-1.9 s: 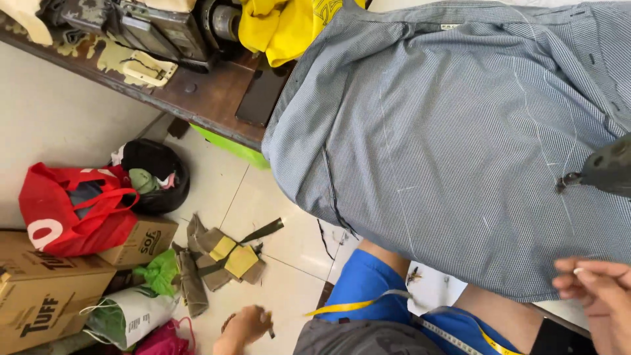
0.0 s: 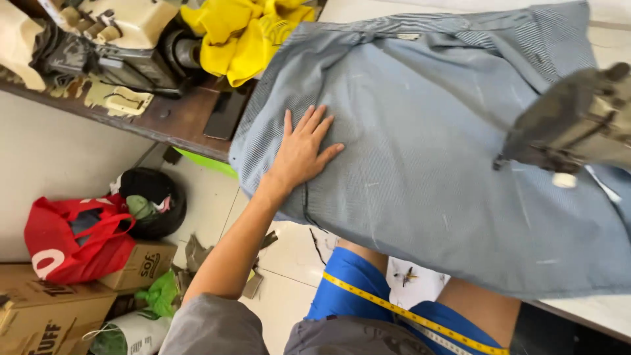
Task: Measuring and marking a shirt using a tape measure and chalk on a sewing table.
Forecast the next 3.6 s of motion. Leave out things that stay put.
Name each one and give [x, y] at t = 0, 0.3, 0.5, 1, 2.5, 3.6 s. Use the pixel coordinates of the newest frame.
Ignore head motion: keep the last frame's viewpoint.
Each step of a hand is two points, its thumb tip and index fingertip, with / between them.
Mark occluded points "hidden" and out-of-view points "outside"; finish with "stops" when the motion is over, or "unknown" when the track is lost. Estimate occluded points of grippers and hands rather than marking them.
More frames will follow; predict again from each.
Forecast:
long dark metal ruler: hidden [405, 170] [356, 174] [342, 155] [339, 151] [345, 153]
left hand: [344, 145]/[335, 120] [326, 130]/[319, 104] [341, 142]/[336, 105] [344, 141]/[339, 98] [340, 141]/[330, 87] [344, 144]/[333, 91]

